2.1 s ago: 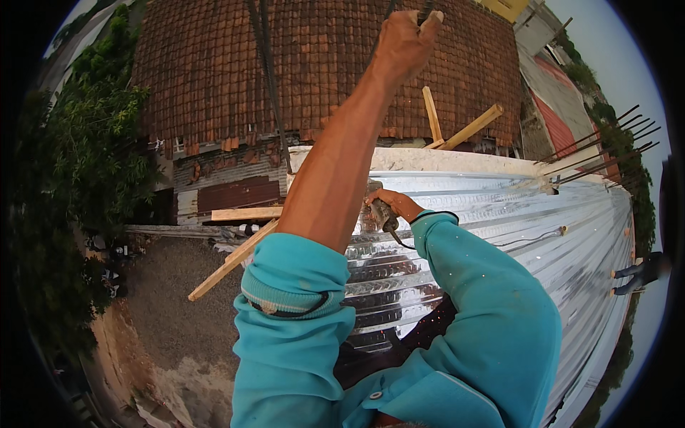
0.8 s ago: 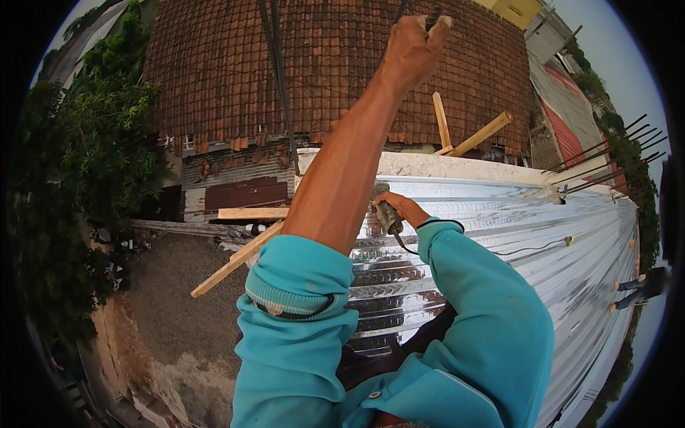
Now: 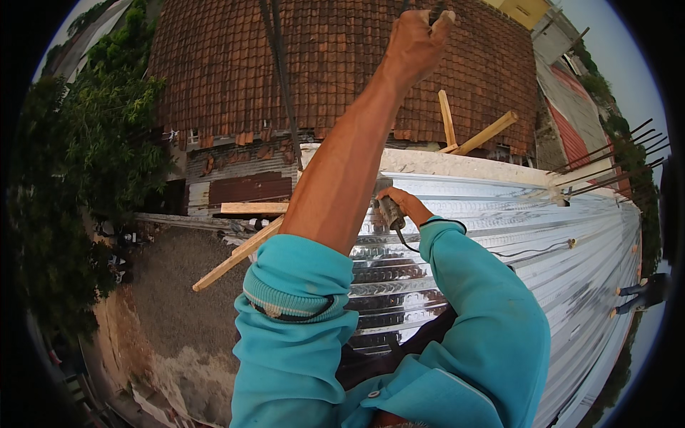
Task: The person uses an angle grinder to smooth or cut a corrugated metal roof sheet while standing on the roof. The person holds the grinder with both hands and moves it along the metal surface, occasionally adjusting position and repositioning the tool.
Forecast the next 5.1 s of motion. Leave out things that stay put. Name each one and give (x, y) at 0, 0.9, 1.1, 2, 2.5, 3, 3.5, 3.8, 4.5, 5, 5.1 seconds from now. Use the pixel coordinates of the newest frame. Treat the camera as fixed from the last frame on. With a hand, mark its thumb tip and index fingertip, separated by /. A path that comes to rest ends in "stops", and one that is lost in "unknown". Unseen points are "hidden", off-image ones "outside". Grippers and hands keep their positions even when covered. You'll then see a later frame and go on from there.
grey corded angle grinder: (387, 204) (393, 222) (392, 218) (393, 220) (393, 216) (403, 179) (395, 182) (392, 183) (391, 185) stops
left hand: (456, 19)/(433, 39) (453, 12)/(437, 36) (450, 11)/(434, 34) (452, 14)/(436, 37) (448, 11)/(434, 33) (438, 8)/(426, 33) (437, 5)/(428, 32) (433, 5)/(427, 34) (432, 5)/(421, 31) stops
right hand: (379, 195)/(379, 201) (387, 218)/(386, 222) (385, 219)/(386, 222) (385, 220)/(386, 223) (386, 216)/(386, 219) (404, 191)/(404, 190) (401, 192)/(401, 188) (399, 195)/(398, 190) (396, 196)/(397, 190) stops

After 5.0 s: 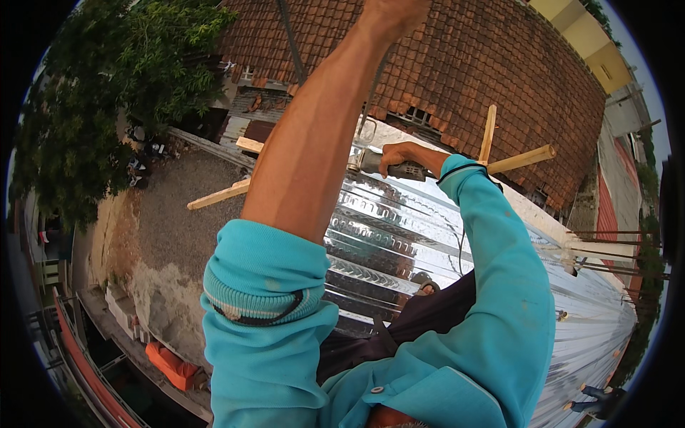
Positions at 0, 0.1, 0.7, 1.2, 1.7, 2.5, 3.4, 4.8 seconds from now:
grey corded angle grinder: (384, 165) (380, 165) (384, 167) (418, 174) (485, 222) (498, 258) (500, 276) (397, 184)
left hand: outside outside outside outside (328, 70)/(322, 67) (294, 151)/(290, 152) (303, 153)/(297, 158) (323, 162)/(317, 165)
right hand: (383, 178)/(390, 173) (382, 178)/(387, 173) (383, 180)/(389, 175) (414, 182)/(420, 184) (492, 222)/(482, 227) (507, 260)/(495, 261) (508, 277)/(496, 277) (389, 176)/(387, 182)

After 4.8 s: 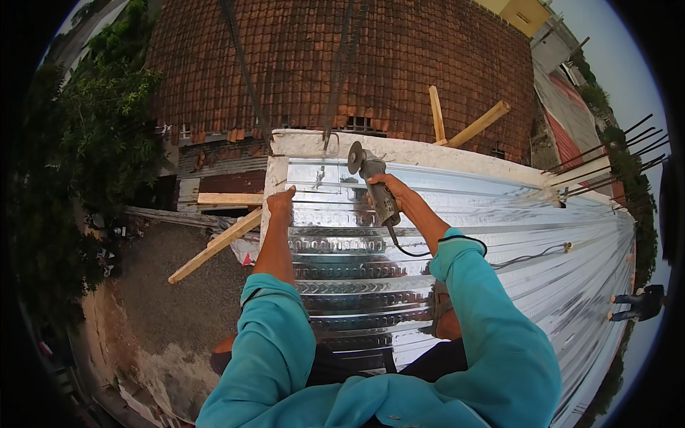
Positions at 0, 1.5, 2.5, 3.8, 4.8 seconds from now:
grey corded angle grinder: (377, 185) (357, 182) (357, 178) (408, 171) (447, 191)
left hand: (292, 190)/(288, 196) (296, 196)/(289, 197) (295, 196)/(289, 196) (283, 197)/(283, 200) (457, 238)/(452, 227)
right hand: (368, 180)/(366, 187) (351, 174)/(351, 183) (349, 172)/(349, 180) (397, 162)/(393, 170) (440, 192)/(437, 198)

